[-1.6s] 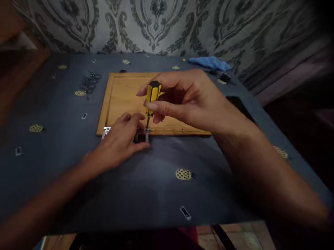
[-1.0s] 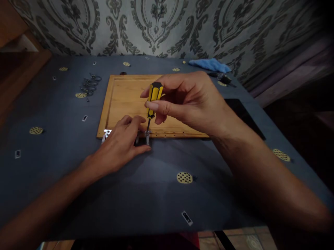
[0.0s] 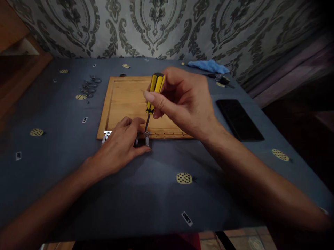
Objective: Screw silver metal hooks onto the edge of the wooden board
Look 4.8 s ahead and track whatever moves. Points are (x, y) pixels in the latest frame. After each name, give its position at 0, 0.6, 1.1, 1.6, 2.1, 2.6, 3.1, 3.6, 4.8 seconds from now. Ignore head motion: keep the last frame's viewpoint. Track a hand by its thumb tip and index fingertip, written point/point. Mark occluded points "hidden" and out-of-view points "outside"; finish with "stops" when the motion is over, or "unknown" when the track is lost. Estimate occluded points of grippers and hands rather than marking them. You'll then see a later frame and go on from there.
yellow and black screwdriver: (152, 102) (153, 105) (150, 108) (142, 106) (142, 105) (144, 106) (142, 104) (162, 104) (153, 114)
right hand: (136, 95)/(162, 100) (136, 100)/(159, 103) (131, 113)/(153, 107) (123, 106)/(151, 105) (123, 107)/(141, 103) (126, 107)/(151, 106) (122, 97)/(147, 99) (147, 99)/(168, 106) (138, 127)/(155, 121)

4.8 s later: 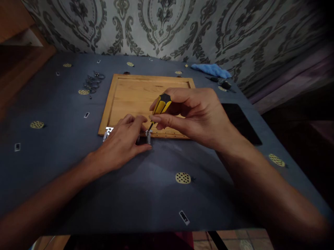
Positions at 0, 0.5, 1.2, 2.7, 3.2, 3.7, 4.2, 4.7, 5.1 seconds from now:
yellow and black screwdriver: (159, 111) (157, 109) (151, 103) (159, 111) (161, 109) (160, 108) (155, 102) (152, 103) (156, 106)
right hand: (144, 123)/(160, 118) (145, 118)/(152, 112) (134, 105)/(157, 105) (144, 122)/(152, 115) (143, 119)/(160, 115) (147, 119)/(162, 113) (136, 104)/(158, 105) (143, 111)/(157, 106) (144, 119)/(158, 108)

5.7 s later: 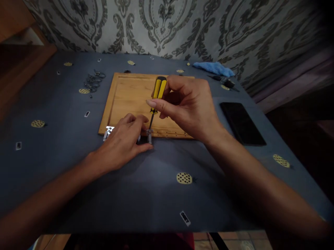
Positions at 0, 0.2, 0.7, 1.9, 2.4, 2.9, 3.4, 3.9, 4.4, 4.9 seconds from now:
yellow and black screwdriver: (156, 101) (154, 99) (157, 101) (155, 99) (157, 102) (157, 105) (170, 94) (167, 104) (164, 106) (158, 106)
right hand: (139, 104)/(159, 105) (137, 100)/(155, 102) (145, 105)/(149, 89) (134, 97)/(159, 87) (143, 106)/(161, 97) (142, 110)/(159, 105) (162, 91)/(180, 93) (156, 106)/(174, 104) (153, 110)/(165, 104) (149, 112)/(151, 100)

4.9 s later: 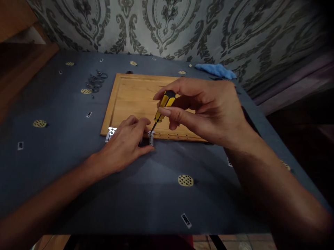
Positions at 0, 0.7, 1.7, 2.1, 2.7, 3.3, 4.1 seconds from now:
yellow and black screwdriver: (163, 110) (172, 110) (166, 112) (172, 109) (171, 109) (173, 110) (174, 110)
left hand: (151, 147)/(150, 130) (152, 146)/(151, 129) (151, 146)/(152, 128) (152, 145)/(151, 128) (152, 146)/(151, 128) (151, 146)/(150, 122) (153, 146)/(151, 126)
right hand: (154, 115)/(155, 103) (161, 116)/(169, 108) (159, 117)/(154, 104) (163, 113)/(165, 98) (159, 118)/(166, 107) (164, 112)/(169, 109) (166, 113)/(167, 107)

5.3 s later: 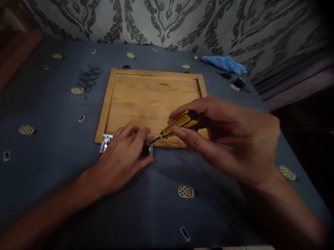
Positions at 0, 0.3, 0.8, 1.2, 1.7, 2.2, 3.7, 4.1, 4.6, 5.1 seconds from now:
yellow and black screwdriver: (175, 126) (199, 98) (164, 117) stops
left hand: (150, 156)/(151, 136) (149, 155)/(152, 138) (152, 159)/(149, 144) (154, 160)/(148, 143) (153, 158)/(150, 136) (152, 159)/(147, 139) (150, 155)/(150, 139) (149, 155)/(149, 137) stops
right hand: (166, 131)/(170, 123) (200, 85)/(211, 86) (169, 120)/(167, 116) (98, 99)/(101, 103) (84, 102)/(86, 94) (78, 98)/(82, 91) (149, 144)/(149, 139) (149, 143)/(150, 138) (145, 145)/(151, 144) (141, 148)/(148, 146)

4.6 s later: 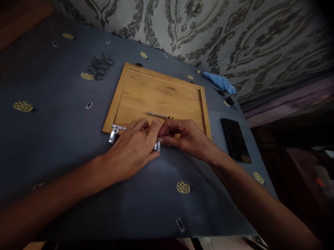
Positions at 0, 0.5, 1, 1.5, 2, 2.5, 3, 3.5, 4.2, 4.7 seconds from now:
yellow and black screwdriver: (168, 117) (168, 117) (168, 117) (168, 117) (168, 117) (168, 117) (168, 117) (170, 119) (216, 122) (201, 123)
right hand: (156, 140)/(161, 140) (153, 142)/(158, 141) (155, 144)/(159, 142) (155, 144)/(160, 142) (155, 143)/(160, 141) (154, 141)/(161, 140) (157, 138)/(160, 140) (173, 126)/(171, 117) (230, 110)/(234, 111) (215, 114)/(220, 119)

